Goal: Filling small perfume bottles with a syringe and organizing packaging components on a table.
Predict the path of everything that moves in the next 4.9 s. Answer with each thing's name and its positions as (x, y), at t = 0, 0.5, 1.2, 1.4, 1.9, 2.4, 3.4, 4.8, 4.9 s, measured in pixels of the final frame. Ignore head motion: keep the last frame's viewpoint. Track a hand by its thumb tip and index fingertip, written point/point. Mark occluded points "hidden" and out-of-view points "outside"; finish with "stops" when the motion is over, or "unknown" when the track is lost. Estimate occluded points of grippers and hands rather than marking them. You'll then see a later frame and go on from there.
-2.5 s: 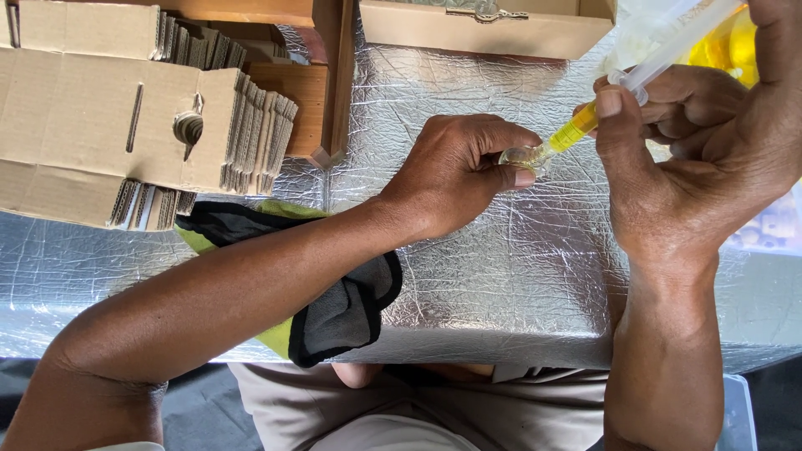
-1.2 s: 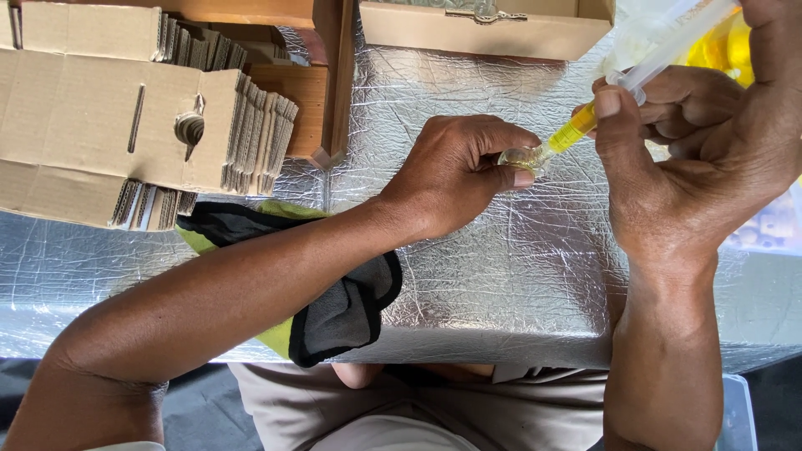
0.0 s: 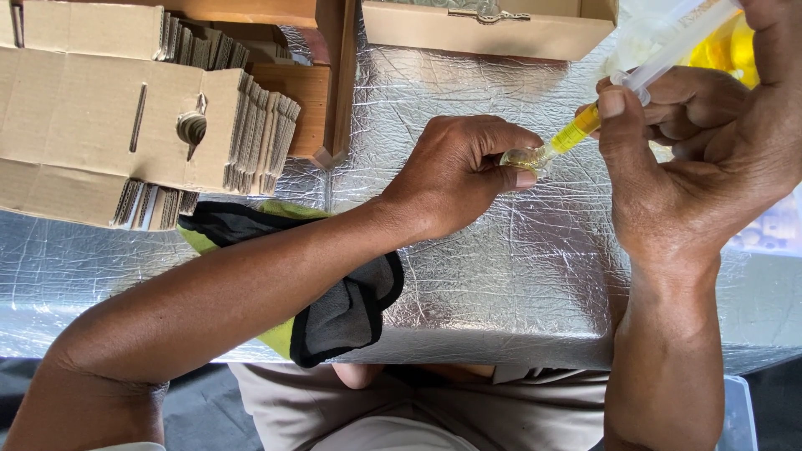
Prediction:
plastic syringe with yellow liquid: (638, 80) (637, 80) (638, 79) (637, 80) (638, 80) (637, 80) (637, 79) (693, 72) (701, 71)
right hand: (617, 67)/outside (616, 69)/outside (614, 67)/outside (612, 68)/outside (614, 70)/outside (612, 72)/outside (611, 72)/(732, 4) (684, 68)/(707, 91) (698, 59)/(689, 113)

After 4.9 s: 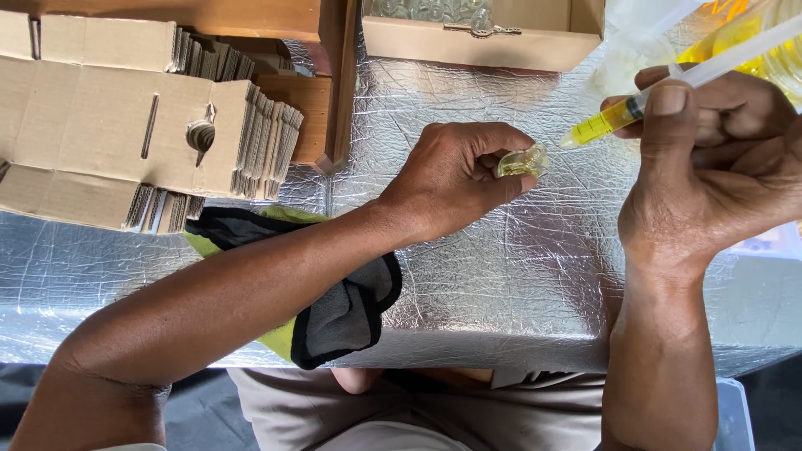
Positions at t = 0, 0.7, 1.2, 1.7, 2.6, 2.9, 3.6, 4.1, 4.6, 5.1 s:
plastic syringe with yellow liquid: (679, 84) (690, 75) (677, 76) (677, 71) (657, 72) (664, 71) (667, 79) (659, 79) (658, 82) (692, 68)
small glass perfume bottle: (521, 163) (513, 157) (483, 142) (479, 138) (482, 149) (482, 149) (482, 149) (482, 149) (480, 143) (519, 156)
black, gray and green cloth: (323, 298) (323, 298) (323, 298) (323, 298) (300, 282) (412, 286) (418, 224) (221, 263) (233, 231) (233, 231)
left hand: (536, 181)/(538, 158) (530, 150)/(540, 146) (503, 142)/(512, 128) (500, 139)/(505, 111) (316, 311)/(352, 280) (431, 299)/(455, 291) (479, 226)/(515, 183) (337, 246)/(360, 209) (496, 161)/(494, 153) (538, 177)/(543, 152)
right hand: (675, 73)/(670, 122) (686, 65)/outside (654, 67)/outside (655, 62)/(799, 4) (639, 66)/(761, 7) (647, 65)/(771, 2) (642, 66)/(775, 5) (639, 64)/outside (639, 65)/(767, 1) (677, 60)/outside

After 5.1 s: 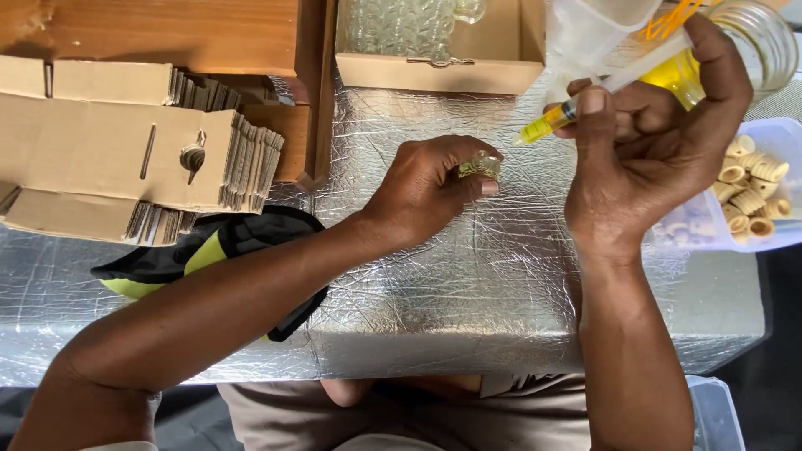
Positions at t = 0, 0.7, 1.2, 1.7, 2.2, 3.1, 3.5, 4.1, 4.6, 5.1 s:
plastic syringe with yellow liquid: (606, 86) (569, 95) (560, 100) (555, 103) stops
left hand: (497, 185)/(500, 163) (496, 189)/(496, 171) (497, 190)/(491, 180) (499, 188)/(492, 179) (498, 189)/(494, 178) (498, 188)/(492, 179) (498, 189)/(495, 174) (497, 190)/(493, 178) stops
right hand: (596, 80)/(695, 38) (554, 86)/(640, 45) (545, 93)/(624, 45) (537, 92)/(610, 46) (536, 93)/(611, 46) (536, 95)/(605, 46) (537, 95)/(605, 49) (539, 97)/(607, 48) (537, 97)/(601, 49) (536, 99)/(602, 51)

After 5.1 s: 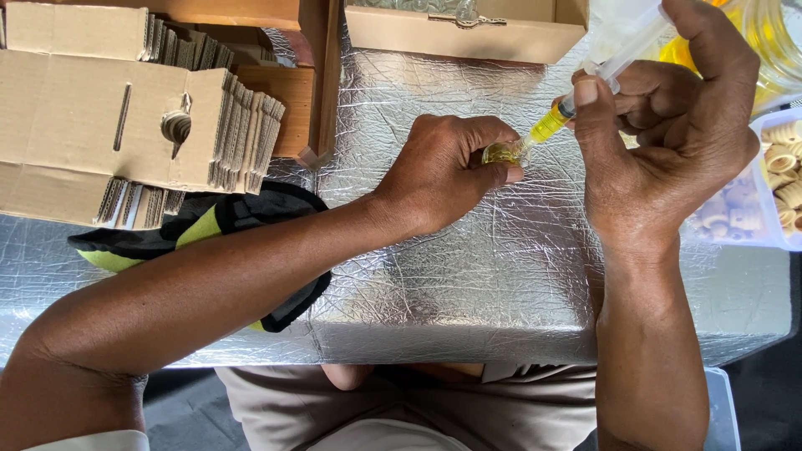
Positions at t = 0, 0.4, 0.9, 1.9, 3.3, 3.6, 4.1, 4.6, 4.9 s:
right hand: (586, 67)/(677, 8) (590, 65)/(673, 9) (589, 66)/(669, 16) (587, 69)/(666, 20) (588, 67)/(659, 24) stops

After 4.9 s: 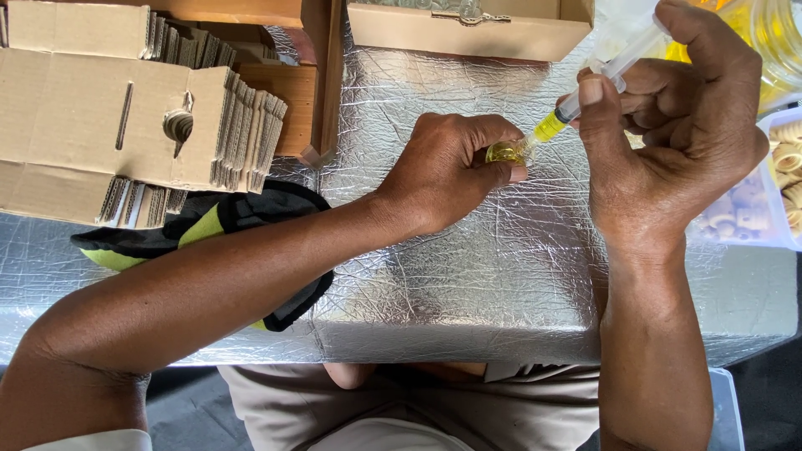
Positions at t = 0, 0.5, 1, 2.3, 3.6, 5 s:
right hand: (593, 65)/(669, 22) (594, 66)/(667, 22) (592, 68)/(666, 25) (595, 65)/(661, 24) (593, 66)/(659, 29) (596, 67)/(654, 32)

